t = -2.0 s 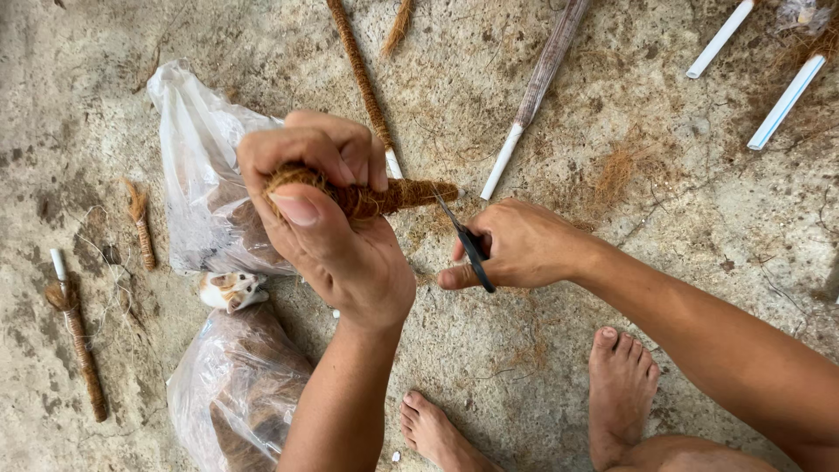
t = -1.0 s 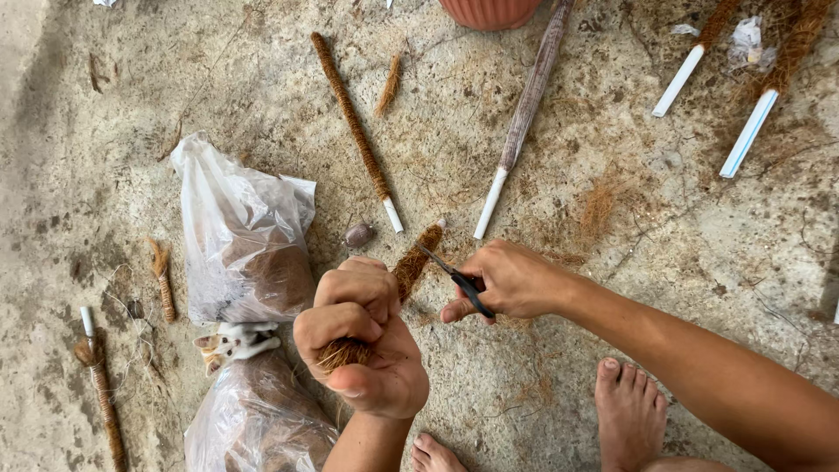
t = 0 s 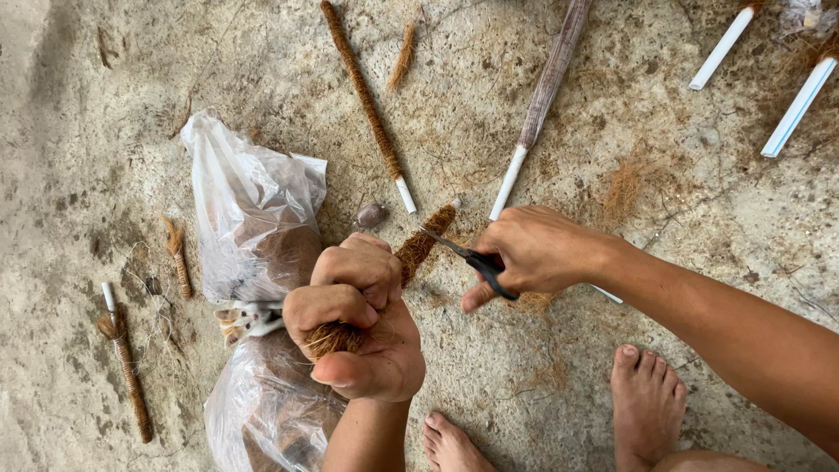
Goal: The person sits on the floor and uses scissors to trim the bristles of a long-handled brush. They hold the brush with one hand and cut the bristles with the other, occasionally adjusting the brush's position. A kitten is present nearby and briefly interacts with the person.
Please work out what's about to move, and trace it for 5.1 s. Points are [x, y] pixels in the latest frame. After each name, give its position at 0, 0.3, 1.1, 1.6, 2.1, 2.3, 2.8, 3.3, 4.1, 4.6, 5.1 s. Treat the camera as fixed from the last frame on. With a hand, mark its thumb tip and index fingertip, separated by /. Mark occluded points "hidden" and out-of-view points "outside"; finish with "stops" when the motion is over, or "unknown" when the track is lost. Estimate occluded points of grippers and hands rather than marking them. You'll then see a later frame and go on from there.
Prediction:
brown coir-wrapped pole with white tip: [408, 258] [417, 255] [420, 259] [427, 264] [427, 264] [433, 268] [430, 265] [428, 265] [444, 270] [426, 274] [423, 280]
black-handled scissors: [473, 257] [476, 259] [482, 267] [481, 266] [477, 270] [489, 266] [484, 262] [478, 278] [493, 265] [485, 266] [506, 271]
left hand: [322, 382]/[362, 308] [305, 394]/[362, 322] [293, 392]/[363, 344] [273, 410]/[377, 366] [268, 406]/[373, 373] [290, 395]/[376, 373] [270, 392]/[352, 384] [279, 381]/[345, 376] [314, 397]/[371, 396] [266, 410]/[368, 387] [260, 400]/[349, 372]
right hand: [474, 310]/[520, 280] [472, 309]/[520, 283] [477, 319]/[523, 287] [480, 316]/[533, 298] [478, 320]/[529, 292] [486, 316]/[531, 291] [488, 318]/[537, 287] [487, 332]/[533, 299] [488, 318]/[538, 286] [496, 321]/[546, 284] [496, 317]/[550, 289]

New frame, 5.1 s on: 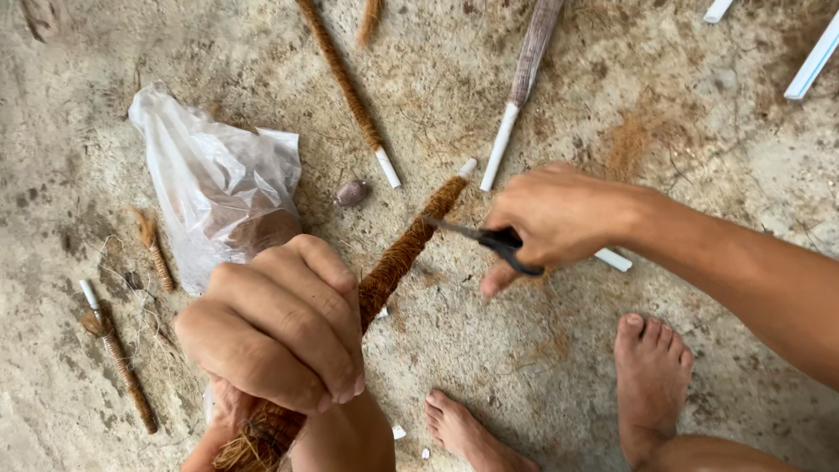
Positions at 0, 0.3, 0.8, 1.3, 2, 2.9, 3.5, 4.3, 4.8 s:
brown coir-wrapped pole with white tip: [380, 282] [368, 279] [338, 279] [347, 256] [357, 277] [372, 277] [370, 273] [350, 261] [356, 251]
black-handled scissors: [486, 237] [488, 232] [449, 232] [455, 221] [467, 220] [495, 211] [475, 198] [476, 219] [471, 212]
left hand: outside/[305, 402] [213, 404]/[295, 411] [107, 420]/[262, 392] outside/[260, 365] outside/[281, 403] [124, 461]/[278, 404] [132, 465]/[283, 401] [108, 439]/[273, 369] [83, 425]/[279, 360]
right hand: [479, 290]/[536, 251] [488, 284]/[541, 249] [441, 280]/[495, 255] [461, 273]/[514, 243] [487, 274]/[541, 231] [492, 262]/[545, 232] [473, 241]/[526, 216] [458, 253]/[513, 233] [453, 251]/[509, 237]

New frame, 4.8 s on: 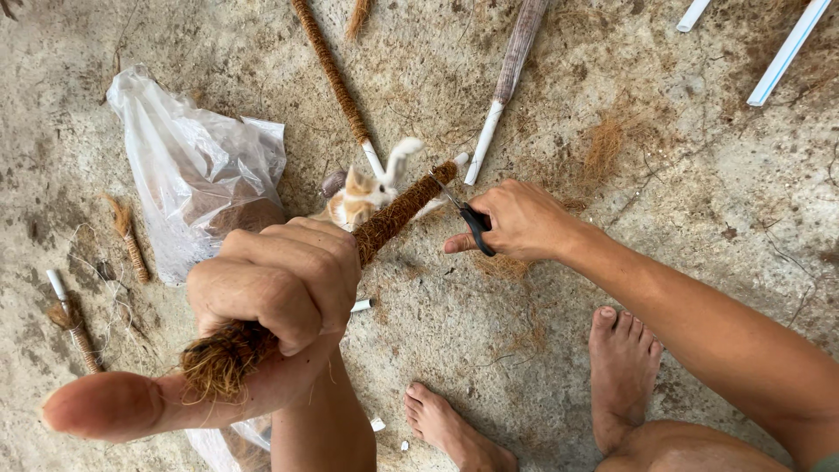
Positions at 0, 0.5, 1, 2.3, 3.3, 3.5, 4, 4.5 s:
brown coir-wrapped pole with white tip: [368, 237] [375, 234] [370, 228] [413, 135] [451, 75] [398, 117] [411, 117] [396, 142]
black-handled scissors: [468, 214] [469, 213] [499, 215] [474, 136] [470, 107] [424, 139] [441, 114] [410, 151]
white and orange kitten: [363, 198] [363, 198] [363, 198] [363, 198] [257, 341] [260, 378] [273, 349] [297, 316]
left hand: [95, 395]/[287, 343] [74, 396]/[289, 346] [57, 378]/[282, 338] [307, 166]/[292, 112] [285, 351]/[290, 326] [301, 368]/[306, 336] [327, 341]/[335, 319] [332, 288]/[339, 284]
right hand: [450, 251]/[504, 239] [450, 253]/[502, 242] [475, 246]/[506, 242] [425, 175]/[436, 141] [401, 161]/[423, 165] [366, 199]/[399, 202] [392, 146]/[400, 150] [377, 177]/[393, 177]

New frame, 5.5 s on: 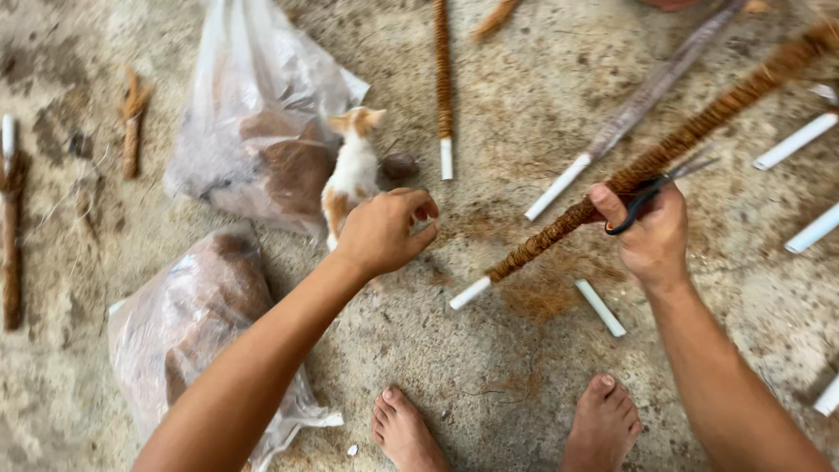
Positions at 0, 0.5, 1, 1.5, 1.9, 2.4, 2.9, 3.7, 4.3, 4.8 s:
brown coir-wrapped pole with white tip: [642, 170] [785, 109] [655, 168] [599, 188] [585, 199] [539, 229] [516, 229] [565, 223] [531, 219] [565, 222]
black-handled scissors: [655, 187] [698, 157] [565, 221] [560, 213] [557, 221] [549, 237] [554, 237] [569, 234] [578, 237] [582, 238]
left hand: [439, 229]/[432, 215] outside [516, 132]/[537, 193] [452, 193]/[491, 240] [451, 241]/[467, 261] [392, 275]/[426, 293] [345, 268]/[404, 274] [405, 264]/[480, 266] [315, 275]/[469, 250] [347, 236]/[488, 271]
right hand: [596, 192]/[617, 213] [639, 179]/[648, 124] [538, 242]/[549, 244] [531, 234]/[560, 258] [525, 252]/[574, 263] [526, 258]/[559, 280] [528, 260]/[561, 275] [539, 260]/[582, 271] [547, 253]/[589, 274] [553, 262]/[600, 275]

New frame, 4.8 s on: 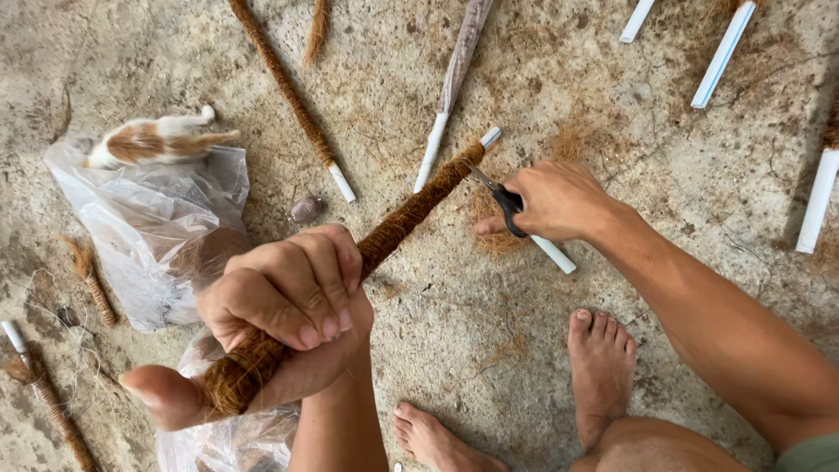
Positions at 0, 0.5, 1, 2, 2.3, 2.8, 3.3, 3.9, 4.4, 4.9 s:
brown coir-wrapped pole with white tip: [378, 244] [385, 232] [367, 219] [436, 205] [434, 193] [417, 197] [392, 200] [372, 197] [327, 185] [319, 181]
black-handled scissors: [499, 194] [489, 183] [489, 204] [511, 180] [504, 173] [518, 178] [502, 180] [496, 164] [504, 176] [507, 176]
left hand: [115, 394]/[299, 340] [113, 396]/[302, 333] [97, 387]/[268, 295] [234, 382]/[347, 326] [224, 346]/[336, 307] [182, 338]/[311, 305] [141, 336]/[296, 286] [154, 290]/[284, 262] [73, 279]/[223, 250] [103, 279]/[203, 243]
right hand: [480, 232]/[535, 221] [481, 226]/[538, 210] [475, 246]/[527, 229] [499, 219]/[552, 211] [488, 207]/[541, 211] [494, 214]/[550, 209] [473, 212]/[527, 209] [471, 196]/[512, 203] [479, 202]/[525, 206] [482, 203]/[528, 210]

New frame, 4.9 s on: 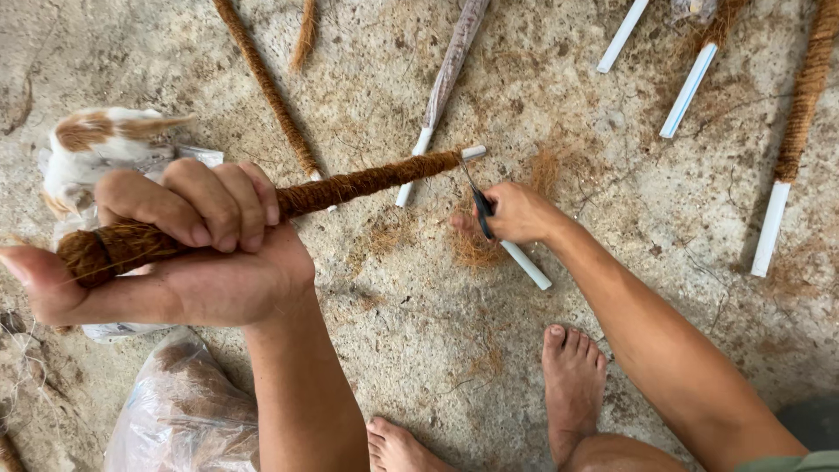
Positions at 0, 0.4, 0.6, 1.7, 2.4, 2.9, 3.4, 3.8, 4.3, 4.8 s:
brown coir-wrapped pole with white tip: [304, 198] [297, 194] [304, 203] [264, 177] [298, 141] [341, 127] [383, 111] [423, 119] [411, 114] [419, 119]
black-handled scissors: [478, 199] [489, 201] [477, 190] [534, 232] [488, 242] [487, 256] [502, 120] [469, 19] outside outside
left hand: [59, 296]/[181, 259] [2, 302]/[168, 247] [32, 305]/[178, 260] [12, 67]/[83, 85] [315, 134]/[329, 137] [357, 182]/[390, 160] [424, 238]/[441, 209] [453, 262]/[464, 228] [443, 269]/[463, 235] [446, 271]/[455, 225]
right hand: [455, 225]/[497, 232] [467, 225]/[503, 236] [452, 215]/[498, 218] [501, 247]/[513, 257] [460, 277]/[465, 245] [454, 291]/[458, 269] [480, 167]/[524, 111] [494, 77]/outside [482, 91]/outside [499, 85]/outside

